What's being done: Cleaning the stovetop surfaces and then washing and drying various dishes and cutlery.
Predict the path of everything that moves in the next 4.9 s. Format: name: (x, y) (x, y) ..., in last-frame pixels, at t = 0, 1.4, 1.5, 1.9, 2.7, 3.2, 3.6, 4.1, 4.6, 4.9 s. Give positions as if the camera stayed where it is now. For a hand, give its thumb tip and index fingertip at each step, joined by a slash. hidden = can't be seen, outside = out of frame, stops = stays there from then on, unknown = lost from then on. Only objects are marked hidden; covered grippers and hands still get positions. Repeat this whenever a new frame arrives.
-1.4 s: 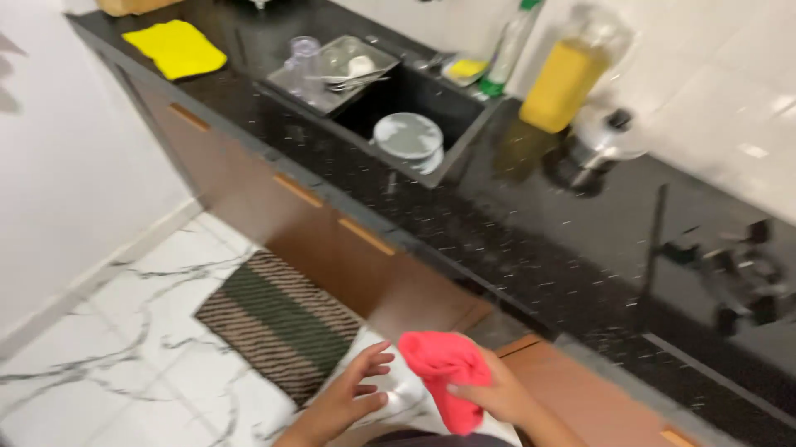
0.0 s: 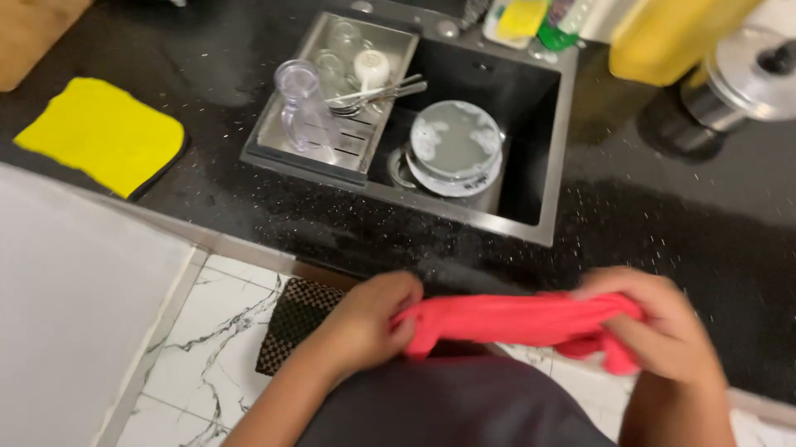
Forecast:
red cloth: (522, 323) (579, 200) (582, 192) (405, 187) (430, 185) (432, 171) (420, 118) (430, 103) (431, 64) (409, 49)
yellow cloth with dark trim: (105, 135) (105, 135) (105, 135) (105, 135) (292, 177) (296, 186) (300, 163) (283, 160) (286, 132) (279, 128)
left hand: (415, 326)/(411, 306) (396, 223)/(400, 216) (380, 224)/(384, 218) (268, 225)/(265, 218) (362, 212)/(348, 197) (349, 232)/(338, 211) (367, 215)/(340, 182) (337, 214)/(332, 192) (333, 195)/(330, 166) (323, 176)/(330, 159)

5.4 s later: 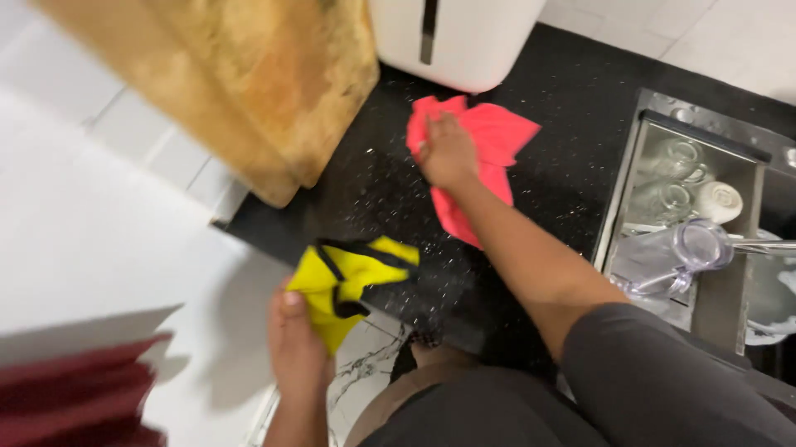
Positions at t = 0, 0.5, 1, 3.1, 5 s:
red cloth: (475, 155) (386, 222) (508, 257) outside outside
yellow cloth with dark trim: (342, 283) (264, 327) (286, 335) hidden outside
left hand: (293, 294)/(308, 274) (198, 338)/(213, 303) (227, 336)/(245, 305) unknown
right hand: (423, 145)/(430, 116) (346, 251)/(323, 230) (469, 274)/(459, 245) outside outside

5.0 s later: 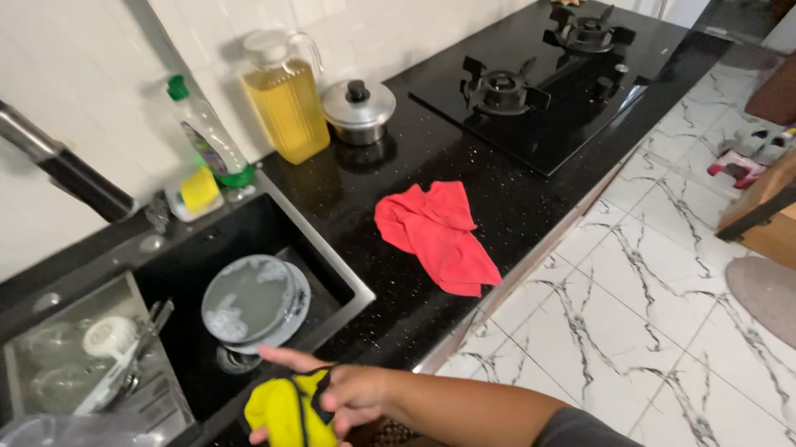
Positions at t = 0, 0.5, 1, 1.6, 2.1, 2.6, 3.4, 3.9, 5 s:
yellow cloth with dark trim: (292, 412) (329, 401) (373, 397) (251, 332) (259, 331) (217, 319) (249, 302) hidden hidden
right hand: (326, 398)/(266, 359) (360, 414)/(290, 378) (398, 382)/(256, 323) (202, 277)/(227, 306) (243, 279)/(248, 305) (204, 321)/(176, 302) (186, 268)/(215, 285) (199, 257)/(217, 278) (193, 286)/(215, 294)

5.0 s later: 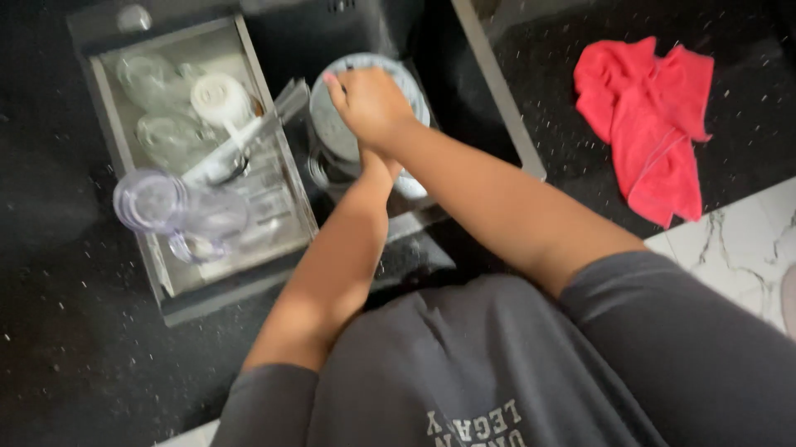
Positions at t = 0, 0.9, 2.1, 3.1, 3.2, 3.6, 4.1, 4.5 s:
yellow cloth with dark trim: hidden (548, 255) (556, 368) (490, 342) (509, 346) (546, 370) (567, 335) (515, 148)
clear plastic pitcher: (184, 214) (184, 214) (184, 214) (238, 205) (250, 203) (272, 192) (261, 101) (399, 66)
left hand: (372, 116)/(386, 105) (411, 198)/(415, 186) (403, 334)/(410, 303) (257, 254)/(228, 236) (263, 239)/(253, 232) (268, 235)/(247, 243) (291, 204)/(291, 204) (423, 186)/(424, 187)
right hand: (326, 81)/(344, 100) (652, 195)/(617, 222) outside/(731, 286) (567, 334)/(532, 320) (581, 340)/(548, 324) (623, 367)/(604, 352) (619, 358)/(617, 290) (517, 181)/(546, 166)

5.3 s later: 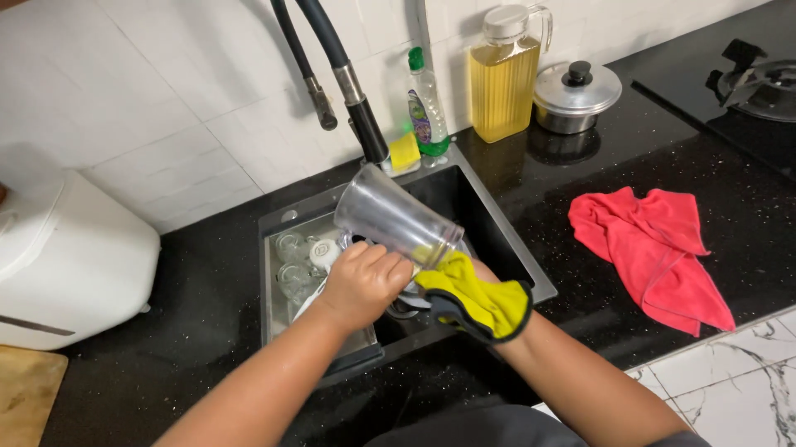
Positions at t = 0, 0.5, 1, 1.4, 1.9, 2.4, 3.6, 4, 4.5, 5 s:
yellow cloth with dark trim: (475, 298) (492, 240) (449, 288) (408, 268) (448, 304) (404, 345) (406, 307) (363, 327) (371, 375) (392, 386)
clear plastic pitcher: (396, 221) (399, 260) (383, 267) (382, 260) (395, 324) (340, 273) (342, 282) (369, 321) (354, 372) (355, 379)
left hand: (404, 274)/(402, 271) (397, 286)/(369, 305) (351, 282)/(355, 318) (383, 286)/(387, 314) (362, 308)/(359, 313) (305, 275)/(312, 287) (297, 292)/(313, 320) (314, 303)/(327, 333) (312, 297)/(359, 290) (361, 341)/(358, 330)
right hand: (439, 259)/(426, 260) (500, 264)/(526, 213) (450, 293)/(457, 258) (418, 288)/(422, 243) (433, 286)/(430, 241) (377, 325)/(371, 295) (426, 298)/(427, 274) (370, 397)/(355, 308) (400, 421)/(375, 333) (410, 439)/(367, 363)

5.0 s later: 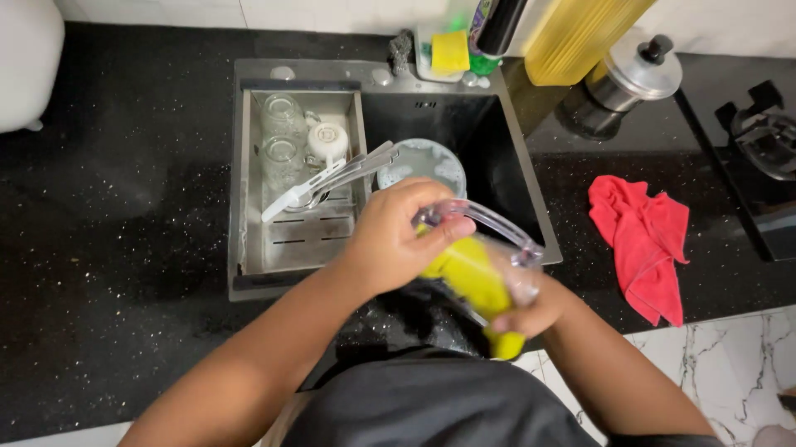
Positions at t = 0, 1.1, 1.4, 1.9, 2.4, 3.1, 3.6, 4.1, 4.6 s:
yellow cloth with dark trim: (473, 279) (473, 243) (482, 267) (474, 229) (502, 191) (444, 244) (430, 247) (441, 232) (440, 254)
clear plastic pitcher: (475, 267) (466, 264) (442, 242) (473, 197) (469, 211) (430, 190) (397, 168) (396, 173) (355, 200)
left hand: (467, 226)/(452, 214) (454, 279)/(424, 252) (438, 297)/(404, 269) (390, 230)/(426, 188) (392, 235)/(412, 249) (420, 226)/(408, 210) (382, 201)/(370, 174) (396, 234)/(370, 199) (341, 242)/(316, 191)
right hand: (487, 332)/(446, 252) (460, 251)/(455, 220) (466, 242)/(438, 249) (458, 242)/(470, 204) (497, 198)/(487, 171) (449, 256)/(439, 209) (430, 264)/(426, 238) (445, 221)/(438, 196) (439, 255)/(426, 228)

